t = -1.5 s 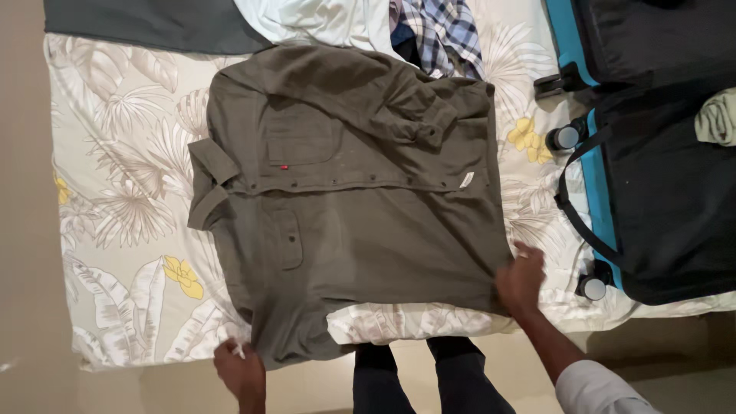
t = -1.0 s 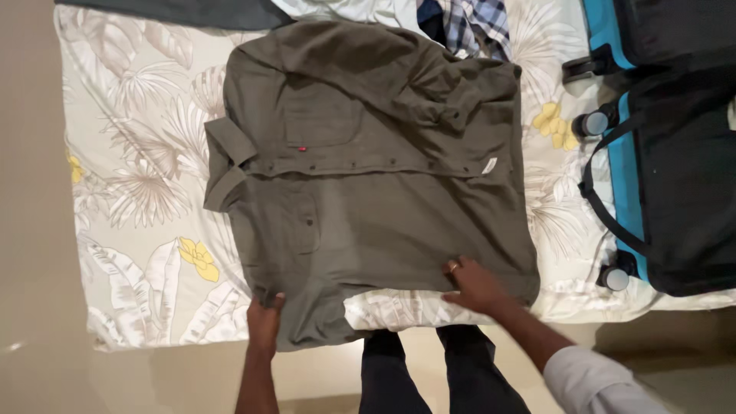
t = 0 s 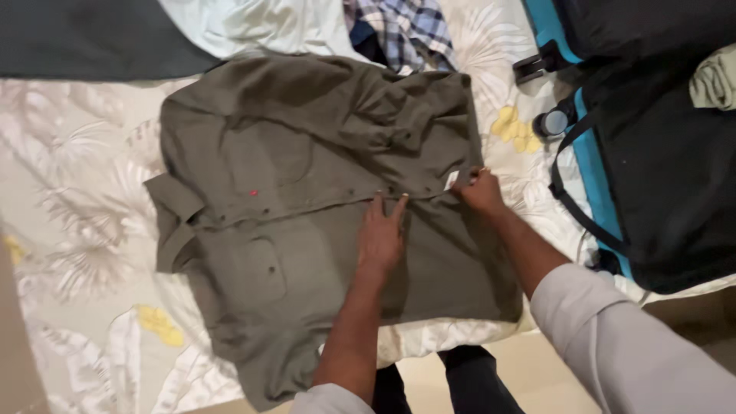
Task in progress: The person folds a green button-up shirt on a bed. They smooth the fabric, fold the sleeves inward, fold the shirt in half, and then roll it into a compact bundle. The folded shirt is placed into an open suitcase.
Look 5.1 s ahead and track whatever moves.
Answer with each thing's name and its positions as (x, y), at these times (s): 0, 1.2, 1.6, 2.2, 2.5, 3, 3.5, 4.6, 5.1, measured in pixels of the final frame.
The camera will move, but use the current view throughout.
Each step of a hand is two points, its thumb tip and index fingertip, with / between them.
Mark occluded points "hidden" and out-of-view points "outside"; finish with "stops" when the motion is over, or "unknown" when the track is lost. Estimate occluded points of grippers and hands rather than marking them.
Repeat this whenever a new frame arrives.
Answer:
olive green button-up shirt: (328, 216) (324, 213) (327, 218) (337, 239) (332, 235) (333, 230) (327, 226) (338, 246) (330, 240)
left hand: (401, 229)/(402, 195) (324, 110)/(307, 126) (211, 221)/(198, 198) (205, 305)/(208, 290) (125, 261)/(161, 244) (20, 250)/(57, 225) (5, 203)/(51, 181) (198, 335)/(203, 332) (378, 204)/(369, 171)
right hand: (454, 184)/(470, 174) (435, 207)/(444, 178) (440, 210)/(450, 182) (441, 201)/(447, 181) (384, 152)/(379, 114) (436, 114)/(428, 94) (485, 85)/(479, 68) (468, 172)/(468, 162) (468, 146)/(466, 151)

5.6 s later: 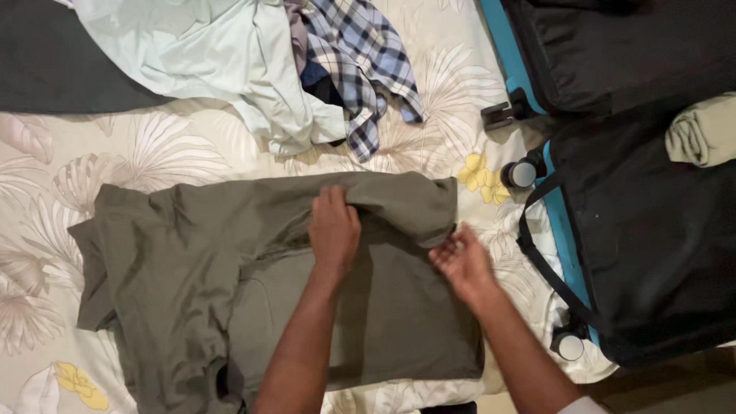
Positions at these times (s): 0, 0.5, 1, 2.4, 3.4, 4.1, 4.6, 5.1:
olive green button-up shirt: (287, 282) (291, 283) (290, 281) (288, 289) (290, 297) (276, 304) (237, 332) (249, 331)
left hand: (350, 205)/(345, 193) (365, 211)/(349, 199) (348, 229)/(349, 212) (337, 222)/(308, 163) (175, 396)/(137, 399) outside outside (183, 379)/(188, 324)
right hand: (466, 224)/(453, 232) (462, 184)/(438, 174) (456, 172)/(437, 169) (407, 202)/(425, 166) (379, 265)/(375, 244) outside (203, 394)/(193, 398) (259, 348)/(236, 364)

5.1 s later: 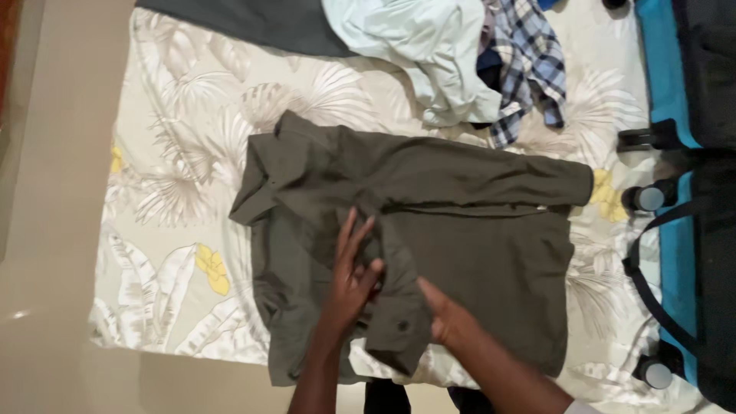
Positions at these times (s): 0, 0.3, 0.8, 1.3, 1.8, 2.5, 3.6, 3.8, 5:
olive green button-up shirt: (408, 247) (422, 246) (414, 242) (421, 239) (406, 245) (414, 248) (403, 241) (404, 240) (397, 241)
left hand: (377, 257)/(371, 221) (470, 197)/(456, 161) (467, 205)/(456, 171) (459, 208)/(447, 171) (345, 191)/(354, 185) (399, 214)/(399, 204) (349, 171)/(328, 163) (352, 172)/(338, 162) (297, 304)/(263, 302)
right hand: (394, 272)/(371, 279) (502, 203)/(475, 203) (569, 200)/(564, 202) (560, 168)/(566, 163) (434, 183)/(435, 176) (429, 152)/(427, 146) (399, 201)/(385, 182) (402, 189)/(395, 170) (491, 268)/(507, 245)

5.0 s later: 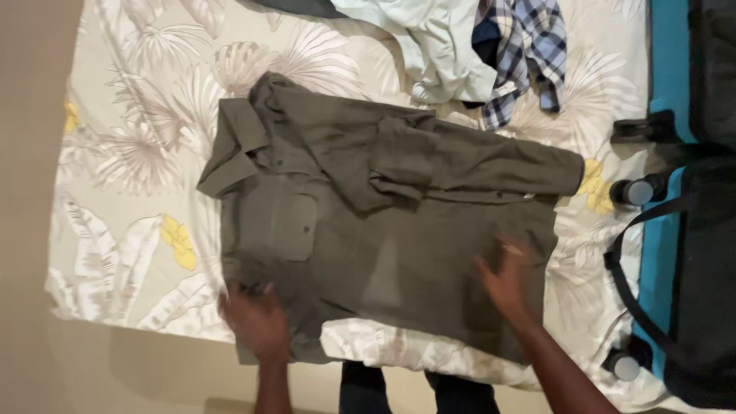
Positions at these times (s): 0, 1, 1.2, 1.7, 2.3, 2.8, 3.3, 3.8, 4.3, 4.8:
olive green button-up shirt: (382, 224) (403, 194) (397, 187) (398, 185) (401, 186) (403, 194) (392, 190) (393, 189) (396, 188) (389, 184)
left hand: (271, 286)/(235, 282) (228, 234)/(241, 231) (260, 179)/(261, 182) (285, 171)/(267, 164) (287, 261)/(275, 256) (205, 233)/(231, 235) (286, 208)/(276, 194) (289, 216)/(293, 202) (294, 206)/(312, 195) (289, 211)/(296, 197)
right hand: (476, 258)/(495, 236) (585, 246)/(574, 238) (568, 232)/(559, 223) (581, 219)/(558, 217) (570, 204)/(549, 202) (598, 244)/(571, 244) (553, 224)/(534, 229) (333, 257)/(345, 234) (423, 275)/(415, 257) (467, 229)/(472, 204)

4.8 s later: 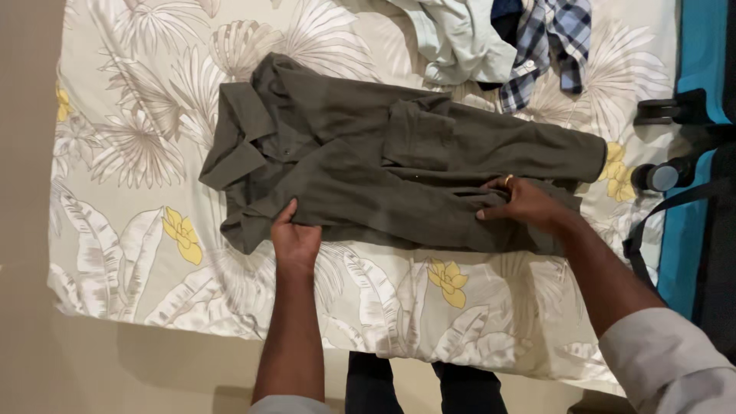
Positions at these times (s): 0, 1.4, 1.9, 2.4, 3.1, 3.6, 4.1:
olive green button-up shirt: (397, 170) (403, 173) (402, 172) (410, 170) (431, 168) (416, 168) (395, 166)
left hand: (292, 200)/(299, 185) (298, 212)/(308, 214) (368, 208)/(365, 177) (401, 204)/(376, 165) (553, 206)/(541, 170) (485, 175)/(477, 163) (498, 228)/(487, 199)
right hand: (481, 217)/(485, 191) (380, 228)/(365, 205) (427, 224)/(416, 200) (594, 225)/(621, 212) (594, 196)/(600, 171) (514, 199)/(522, 164) (507, 184)/(526, 150)

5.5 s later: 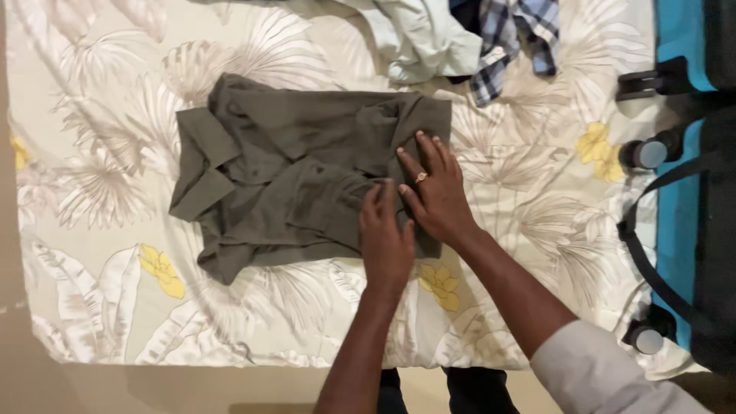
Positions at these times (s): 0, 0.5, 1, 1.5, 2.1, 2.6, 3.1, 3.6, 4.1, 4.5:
olive green button-up shirt: (320, 178) (317, 177) (317, 179) (307, 176) (252, 176) (253, 169) (261, 168) (261, 165) (253, 165) (246, 170)
left hand: (410, 220)/(387, 182) (387, 237)/(381, 194) (385, 237)/(379, 193) (384, 231)/(373, 191) (301, 225)/(273, 187) (314, 216)/(284, 186) (346, 219)/(299, 177) (348, 229)/(297, 178) (334, 234)/(290, 176) (284, 215)/(257, 177)
right hand: (403, 187)/(403, 152) (372, 158)/(383, 117) (377, 118)/(383, 86) (416, 176)/(429, 160) (282, 184)/(267, 155) (272, 153)/(273, 110) (272, 148)/(272, 106) (270, 146)/(275, 103) (281, 153)/(280, 103) (305, 162)/(329, 151)

